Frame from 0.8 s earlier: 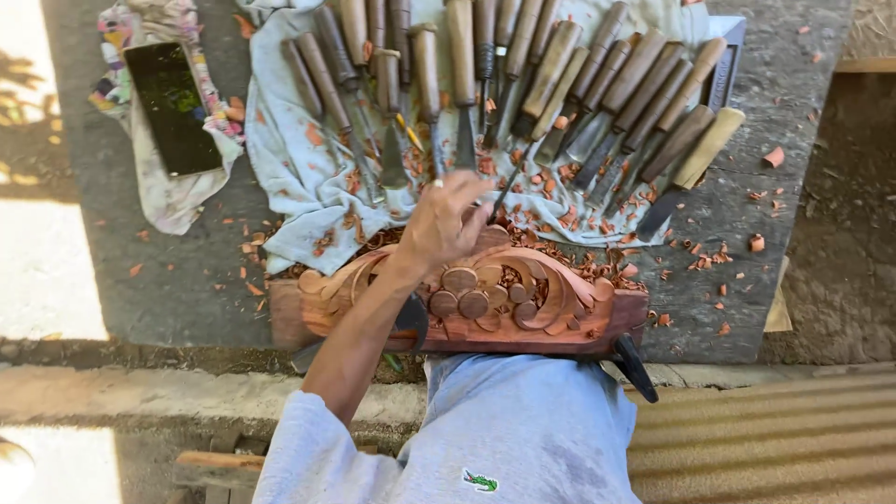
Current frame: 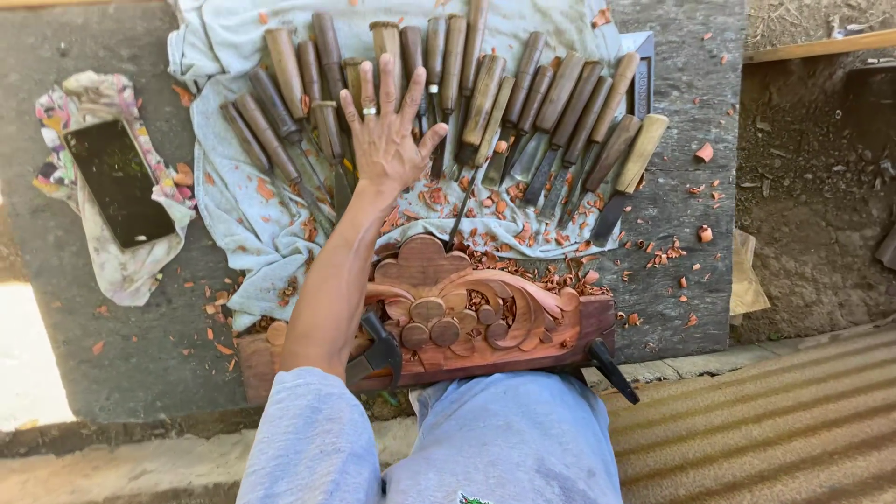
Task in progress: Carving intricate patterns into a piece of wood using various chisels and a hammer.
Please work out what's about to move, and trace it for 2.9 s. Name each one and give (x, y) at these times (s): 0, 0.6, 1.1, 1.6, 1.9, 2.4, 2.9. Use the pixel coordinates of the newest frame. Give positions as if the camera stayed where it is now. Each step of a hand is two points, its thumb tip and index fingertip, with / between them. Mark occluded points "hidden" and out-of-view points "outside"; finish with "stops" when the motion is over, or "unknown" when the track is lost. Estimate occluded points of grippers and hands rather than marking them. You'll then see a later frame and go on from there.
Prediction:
wide flat chisel with pale wooden handle: (630, 178) (630, 178) (630, 178) (630, 178) (597, 235) (590, 274) (610, 431)
left hand: (446, 124)/(421, 67) (492, 146)/(482, 140) (485, 161)/(476, 132) (623, 212)/(629, 191) (601, 245)/(613, 213) (571, 290)/(590, 253) (578, 459)/(610, 423)

